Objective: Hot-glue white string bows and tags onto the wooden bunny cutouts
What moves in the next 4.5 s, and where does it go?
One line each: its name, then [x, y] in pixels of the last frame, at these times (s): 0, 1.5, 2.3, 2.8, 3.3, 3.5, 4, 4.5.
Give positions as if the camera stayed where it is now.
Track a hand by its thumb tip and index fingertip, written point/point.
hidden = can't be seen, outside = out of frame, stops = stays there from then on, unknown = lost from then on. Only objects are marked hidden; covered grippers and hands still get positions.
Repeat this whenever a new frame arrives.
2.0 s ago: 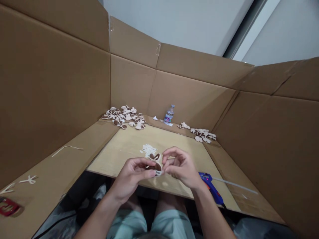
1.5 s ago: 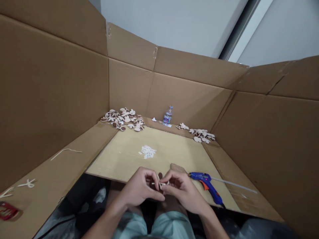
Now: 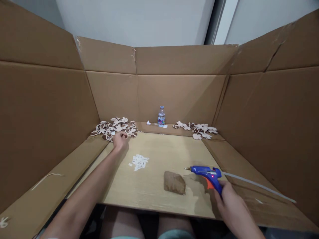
blue hot glue gun: [210, 175] [184, 193] [186, 194] [187, 191] [205, 187] [204, 188] [197, 195] [197, 195]
brown bunny cutout with white bow: [123, 135] [148, 184] [148, 185] [148, 185] [133, 171] [124, 166] [113, 164] [111, 165]
left hand: [129, 133]/[128, 132] [153, 201]/[148, 187] [152, 201]/[147, 188] [152, 200]/[146, 187] [136, 183]/[131, 170] [127, 176]/[122, 165] [116, 173]/[113, 163] [114, 174]/[112, 164]
right hand: [215, 185]/[213, 182] [190, 210]/[192, 189] [191, 211]/[195, 190] [194, 209]/[196, 188] [206, 194]/[209, 197] [204, 193]/[211, 190] [145, 167]/[146, 167] [139, 167]/[143, 167]

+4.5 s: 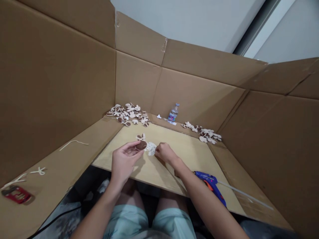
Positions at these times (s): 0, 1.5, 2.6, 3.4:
brown bunny cutout with white bow: [142, 142] [156, 149] [159, 159] [164, 165]
small white tag: hidden [160, 157] [158, 165] [161, 170]
left hand: [145, 150]/[141, 142] [157, 159]/[156, 155] [164, 167]/[159, 162] [163, 166]/[164, 164]
right hand: [153, 151]/[156, 152] [163, 159]/[163, 158] [165, 165]/[164, 158] [169, 167]/[168, 165]

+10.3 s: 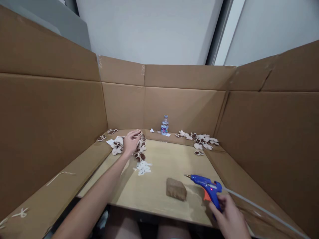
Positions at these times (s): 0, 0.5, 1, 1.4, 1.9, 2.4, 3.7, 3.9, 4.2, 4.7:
blue hot glue gun: [208, 186] [202, 189] [193, 199] [193, 200] [195, 199] [196, 199] [203, 200] stops
brown bunny cutout with white bow: [137, 133] [150, 182] [157, 190] [158, 193] [157, 192] [157, 193] [127, 171] stops
left hand: [141, 135]/[141, 132] [156, 190]/[154, 183] [160, 198]/[161, 191] [160, 201]/[162, 195] [159, 200]/[161, 195] [159, 201]/[160, 195] [129, 175]/[130, 169] stops
right hand: [211, 200]/[215, 200] [202, 204]/[205, 191] [191, 215]/[194, 208] [194, 215]/[195, 209] [196, 215]/[196, 208] [197, 216]/[198, 205] [148, 173]/[146, 174] [141, 173]/[145, 172] [142, 173]/[144, 171] [140, 170]/[143, 171]

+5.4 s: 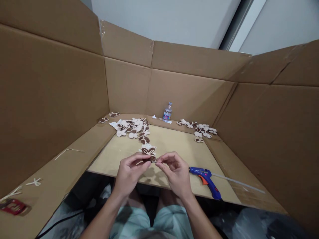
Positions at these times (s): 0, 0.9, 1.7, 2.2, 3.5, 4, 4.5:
blue hot glue gun: [204, 176] [204, 176] [204, 176] [204, 173] [196, 171] stops
brown bunny cutout with white bow: [149, 155] [154, 161] hidden hidden hidden hidden hidden
brown bunny cutout with white bow: [144, 139] [144, 139] [144, 139] [147, 137] [164, 166] stops
small white tag: [154, 161] [155, 170] hidden hidden hidden hidden hidden
left hand: [150, 162]/[151, 158] [155, 170]/[151, 164] [151, 147]/[151, 152] [151, 136]/[149, 134] [166, 169]/[160, 167] [166, 170]/[161, 169] [166, 170]/[161, 170]
right hand: [157, 164]/[161, 161] [158, 175]/[162, 155] [203, 164]/[206, 153] [212, 184]/[210, 186] [195, 183]/[197, 169] [197, 182]/[196, 169] [199, 182]/[198, 169]

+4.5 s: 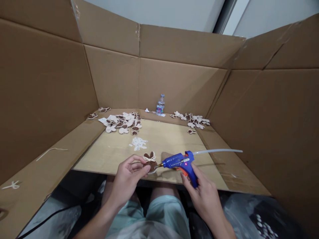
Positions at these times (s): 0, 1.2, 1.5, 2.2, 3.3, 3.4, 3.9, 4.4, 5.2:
blue hot glue gun: [181, 163] [190, 165] [191, 167] stops
brown bunny cutout with white bow: [151, 162] [131, 149] [125, 146] [126, 148] [134, 150] [136, 150] [137, 151] [137, 152] [150, 177]
left hand: [150, 165]/[146, 165] [130, 149]/[129, 149] [123, 146]/[125, 146] [125, 148]/[127, 147] [134, 154]/[134, 153] [135, 155]/[137, 153] [137, 157]/[138, 154] [140, 160]/[138, 158] [156, 193]/[148, 186]
right hand: [184, 175]/[185, 161] [185, 165]/[190, 163] [143, 161]/[143, 153] [144, 160]/[142, 163] [146, 157]/[148, 155] [146, 158]/[147, 157] [145, 159]/[146, 159] [144, 159]/[150, 158] [154, 180]/[152, 180]

